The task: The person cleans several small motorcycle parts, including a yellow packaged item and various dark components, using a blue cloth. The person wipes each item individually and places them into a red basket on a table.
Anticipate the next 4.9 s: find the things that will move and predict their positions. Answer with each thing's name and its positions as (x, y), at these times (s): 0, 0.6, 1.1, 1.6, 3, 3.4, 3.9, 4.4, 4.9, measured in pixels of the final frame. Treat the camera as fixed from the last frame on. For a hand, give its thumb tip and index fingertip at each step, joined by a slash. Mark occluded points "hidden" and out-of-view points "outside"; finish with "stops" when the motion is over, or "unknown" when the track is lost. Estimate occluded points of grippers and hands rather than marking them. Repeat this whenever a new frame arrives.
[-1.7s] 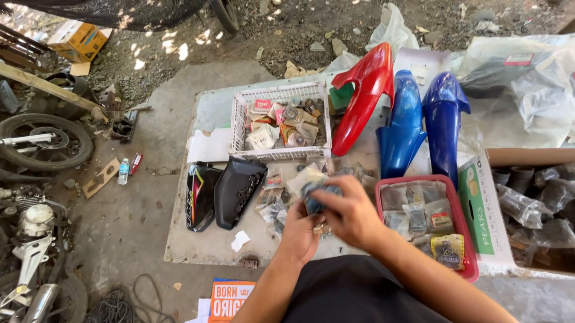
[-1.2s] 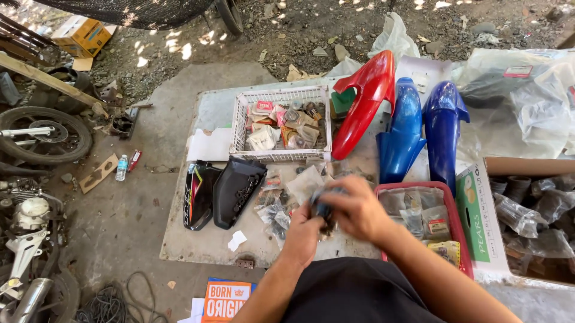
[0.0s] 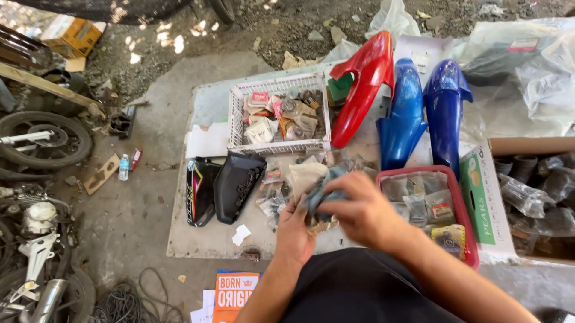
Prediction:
blue cloth: (323, 193) (341, 176) (339, 193) (324, 194) (309, 203) (308, 199) (336, 184) (312, 190) (376, 215)
yellowed plastic packet of small parts: (308, 184) (307, 193) (306, 199) (306, 192) (314, 181) (305, 180) (297, 192) (311, 216) (339, 189)
left hand: (305, 194)/(309, 194) (300, 201)/(308, 191) (295, 202)/(303, 197) (303, 199)/(321, 195) (296, 202)/(302, 191) (289, 198)/(297, 190) (281, 192)/(287, 187) (313, 211)/(305, 189) (334, 188)/(335, 180)
right hand: (333, 206)/(319, 211) (352, 187)/(340, 181) (345, 202)/(334, 195) (328, 205)/(322, 180) (318, 227)/(300, 221) (323, 226)/(308, 219) (343, 193)/(328, 187) (322, 204)/(305, 196) (381, 204)/(367, 200)

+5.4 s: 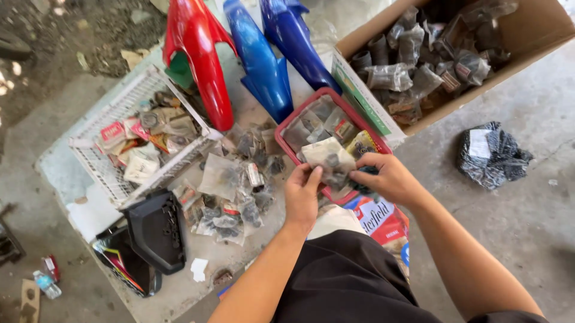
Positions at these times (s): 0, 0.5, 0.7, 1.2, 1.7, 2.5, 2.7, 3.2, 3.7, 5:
blue cloth: (365, 178) (373, 167) (393, 176) (368, 171) (286, 227) (238, 187) (195, 182) (203, 236) (182, 231) (225, 194)
yellowed plastic packet of small parts: (330, 161) (346, 160) stops
clear plastic packet of dark round parts: (251, 212) (251, 212) (251, 212) (251, 212) (251, 212) (238, 207) (238, 208) (202, 212) (194, 216) (215, 204)
left hand: (323, 167)/(320, 165) (273, 225)/(267, 222) (264, 238)/(261, 237) (261, 229)/(259, 228) (260, 220)/(257, 216) (213, 198)/(222, 194) (206, 197)/(219, 191) (187, 222)/(205, 217) (202, 221)/(217, 212) (172, 213)/(186, 206)
right hand: (352, 178)/(354, 175) (367, 165)/(370, 161) (354, 176)/(354, 175) (324, 175)/(331, 174) (265, 216)/(263, 214) (229, 168)/(223, 162) (204, 180)/(185, 156) (219, 239)/(188, 236) (196, 233)/(172, 233) (230, 196)/(210, 185)

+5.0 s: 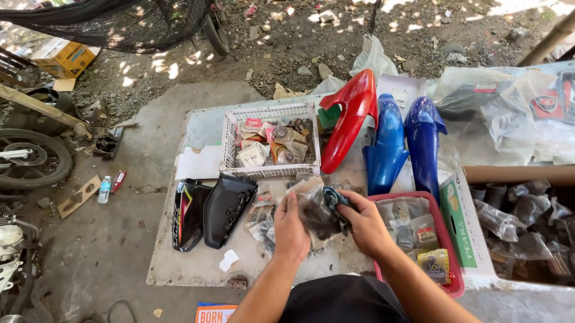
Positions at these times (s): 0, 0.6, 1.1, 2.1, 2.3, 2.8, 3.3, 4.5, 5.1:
blue cloth: (335, 205) (326, 227) (314, 212) (311, 192) (327, 198) (328, 205) (342, 235) (332, 235) (302, 213)
clear plastic packet of dark round parts: (314, 209) (301, 208) (299, 201) (281, 183) (281, 182) (314, 183) (325, 186) (325, 186) (296, 206)
left hand: (292, 192)/(302, 194) (287, 191)/(296, 201) (290, 186)/(299, 193) (290, 186)/(282, 184) (282, 186)/(273, 182) (315, 212)/(310, 192) (319, 228)/(319, 221) (287, 255)/(291, 253) (272, 222)/(294, 192)
right hand: (338, 208)/(330, 192) (341, 230)/(319, 225) (335, 227)/(315, 210) (318, 223)/(297, 210) (336, 217)/(317, 206) (338, 207)/(319, 194) (342, 209)/(342, 215) (335, 222)/(336, 223) (313, 185)/(314, 177)

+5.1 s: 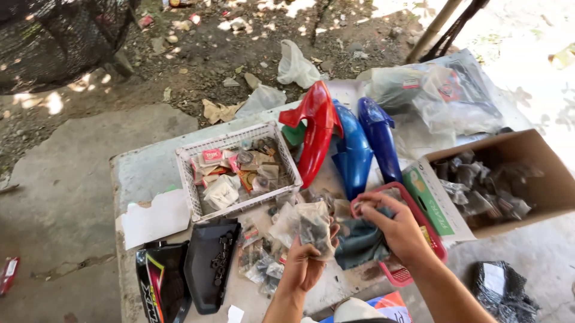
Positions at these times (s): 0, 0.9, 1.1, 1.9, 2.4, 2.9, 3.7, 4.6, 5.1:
blue cloth: (361, 240) (376, 178) (363, 206) (385, 239) (375, 234) (376, 216) (391, 199) (397, 232) (380, 224)
clear plastic packet of dark round parts: (314, 229) (338, 225) (338, 229) (358, 250) (359, 247) (361, 244) (358, 234) (339, 218) (338, 214)
left hand: (317, 257)/(320, 218) (355, 250)/(337, 209) (357, 252)/(343, 211) (373, 237)/(370, 223) (375, 249)/(369, 229) (376, 261)/(368, 215) (375, 253)/(363, 218) (355, 232)/(336, 203) (350, 224)/(341, 197)
right hand: (364, 210)/(356, 200) (374, 191)/(381, 180) (361, 216)/(375, 211) (386, 255)/(378, 233) (385, 249)/(366, 239) (376, 217)/(371, 205) (391, 202)/(386, 188) (410, 232)/(391, 232) (392, 232)/(387, 219)

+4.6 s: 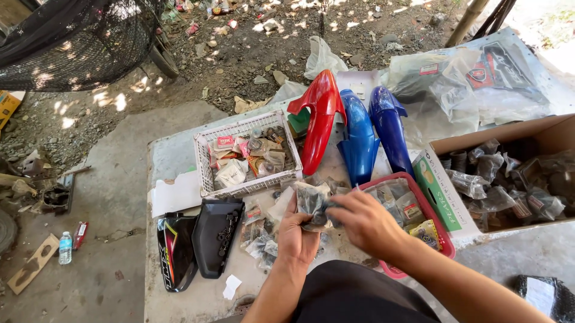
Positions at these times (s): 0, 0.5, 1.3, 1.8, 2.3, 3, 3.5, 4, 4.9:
blue cloth: (332, 212) (317, 203) (310, 212) (330, 186) (338, 178) (342, 170) (342, 184) (341, 209) (316, 217)
clear plastic packet of dark round parts: (312, 204) (307, 199) (327, 191) (324, 216) (329, 215) (326, 215) (318, 211) (308, 206) (324, 199)
left hand: (312, 215)/(299, 187) (300, 205)/(299, 180) (320, 211)/(317, 188) (321, 231)/(322, 196) (327, 235)/(321, 197) (323, 235)/(317, 196) (317, 232)/(308, 195) (305, 219)/(298, 188) (315, 226)/(315, 201)
right hand: (344, 213)/(326, 211) (331, 213)/(321, 198) (320, 226)/(304, 214) (343, 193)/(323, 183) (348, 190)/(329, 182) (350, 185)/(335, 172) (351, 201)/(333, 188) (349, 207)/(335, 191) (319, 233)/(308, 230)

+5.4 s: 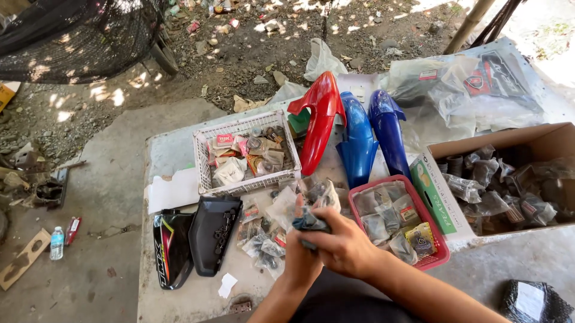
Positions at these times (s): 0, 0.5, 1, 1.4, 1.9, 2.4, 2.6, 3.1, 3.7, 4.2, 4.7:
blue cloth: (310, 226) (353, 178) (341, 214) (351, 213) (346, 195) (331, 188) (318, 207) (325, 202) (330, 186) (359, 98) (340, 87)
clear plastic packet of dark round parts: (325, 199) (316, 216) (312, 219) (319, 217) (309, 218) (318, 222) (318, 231) (324, 240) (331, 213) (331, 148) (332, 85)
left hand: (324, 229)/(304, 199) (320, 229)/(301, 197) (319, 229)/(308, 199) (298, 215)/(314, 197) (312, 218)/(311, 206) (316, 241)/(315, 200) (324, 233)/(317, 204) (326, 230)/(323, 208) (340, 207)/(333, 183) (356, 113)/(353, 105) (338, 104)/(337, 93)
right hand: (318, 245)/(299, 232) (357, 191)/(341, 180) (347, 218)/(327, 215) (354, 212)/(347, 216) (351, 194)/(341, 196) (343, 201)/(324, 192) (328, 224)/(311, 210) (332, 219)/(319, 200) (336, 196)/(327, 178) (361, 108)/(354, 93) (349, 99)/(336, 85)

